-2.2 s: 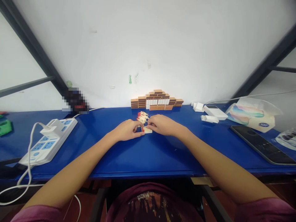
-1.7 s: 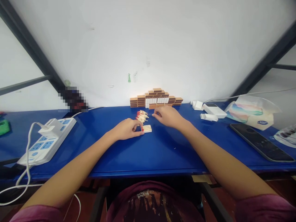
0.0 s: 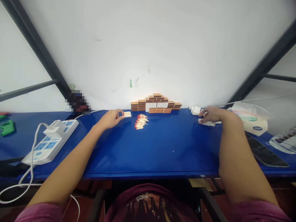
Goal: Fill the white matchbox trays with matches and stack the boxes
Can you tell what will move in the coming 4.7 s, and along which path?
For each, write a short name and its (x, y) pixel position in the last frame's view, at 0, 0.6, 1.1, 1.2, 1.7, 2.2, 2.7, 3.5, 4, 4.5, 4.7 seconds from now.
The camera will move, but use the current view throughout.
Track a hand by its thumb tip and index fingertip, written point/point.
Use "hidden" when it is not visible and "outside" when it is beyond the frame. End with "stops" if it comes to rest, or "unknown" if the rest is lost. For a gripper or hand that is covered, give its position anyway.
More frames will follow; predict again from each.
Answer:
white matchbox tray: hidden (180, 114) (146, 133) (146, 133) (146, 133) (142, 134) stops
small bunch of red-tipped matches: hidden hidden hidden hidden hidden hidden (143, 128) (144, 128) (147, 131) (149, 127) (145, 129)
left hand: (125, 117)/(124, 116) (126, 121)/(124, 116) (142, 136)/(139, 127) (145, 138)/(142, 129) (146, 143)/(141, 134) (141, 141)/(138, 135) (140, 139)/(136, 134) stops

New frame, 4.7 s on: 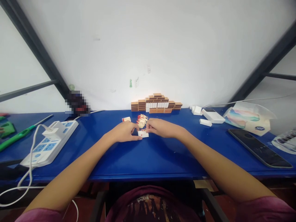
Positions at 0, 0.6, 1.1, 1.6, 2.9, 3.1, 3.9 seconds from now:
right hand: (147, 130)/(149, 131) (145, 134)/(145, 134) (149, 134)/(149, 134) (148, 135)/(149, 137) (152, 130)/(154, 128) (151, 128)/(153, 130) (146, 133)/(147, 135)

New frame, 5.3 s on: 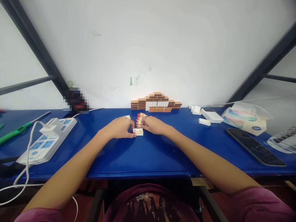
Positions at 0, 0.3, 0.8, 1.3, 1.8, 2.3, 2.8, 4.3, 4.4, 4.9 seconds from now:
white matchbox tray: (138, 132) (139, 133) (140, 132) (141, 133) stops
small bunch of red-tipped matches: (140, 125) (140, 125) (145, 127) (142, 129) (142, 131) stops
right hand: (141, 127)/(143, 127) (143, 128)/(144, 128) (148, 128)/(150, 128) (145, 130)/(147, 131) (145, 134)/(145, 134) (146, 133)/(147, 132) (143, 132)/(146, 133) (142, 134)/(148, 136) stops

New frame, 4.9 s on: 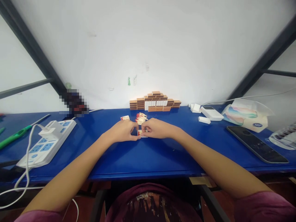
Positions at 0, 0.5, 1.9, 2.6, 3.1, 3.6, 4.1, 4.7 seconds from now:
left hand: (139, 138)/(136, 133) (140, 138)/(137, 134) (143, 136)/(138, 132) (146, 138)/(142, 133) (147, 137)/(143, 132) (145, 137)/(141, 131) stops
right hand: (143, 134)/(146, 135) (141, 137)/(145, 136) (148, 118)/(150, 120) (148, 118)/(150, 120) (149, 117)/(150, 119) (149, 130)/(151, 130) (147, 129)/(150, 130) (148, 127)/(150, 127)

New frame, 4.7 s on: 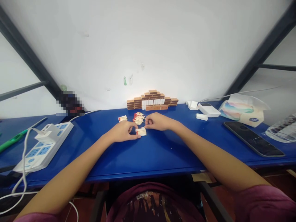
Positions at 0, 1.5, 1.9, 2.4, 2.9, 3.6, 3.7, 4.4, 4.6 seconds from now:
small bunch of red-tipped matches: hidden hidden hidden (138, 124) (148, 127) (148, 126) (147, 126) (141, 130) (141, 130)
right hand: (146, 127)/(148, 126) (144, 120)/(147, 122) (138, 125)/(140, 124) (137, 125)/(140, 124) (148, 128)/(151, 128) (149, 125)/(151, 127) (148, 125)/(150, 127) (142, 132)/(143, 133) (143, 131)/(144, 133)

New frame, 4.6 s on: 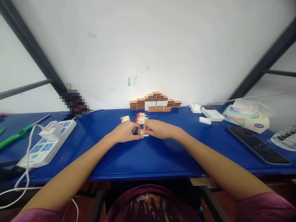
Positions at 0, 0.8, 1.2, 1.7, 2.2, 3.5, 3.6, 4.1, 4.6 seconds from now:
white matchbox tray: (143, 133) (143, 133) (144, 133) (137, 125) (137, 127) (142, 131) (142, 131) (142, 131) (145, 133)
left hand: (144, 137)/(137, 134) (144, 138)/(137, 135) (145, 138)/(138, 134) (137, 129)/(133, 124) (137, 130)/(134, 125) (142, 135)/(136, 132) (142, 135)/(135, 132) (142, 135)/(136, 132) (146, 137)/(142, 133)
right hand: (146, 132)/(147, 134) (144, 135)/(145, 136) (145, 128)/(147, 132) (153, 128)/(153, 128) (149, 128)/(149, 130) (144, 130)/(145, 131) (144, 131)/(145, 132) (144, 129)/(145, 130) (150, 118)/(151, 119)

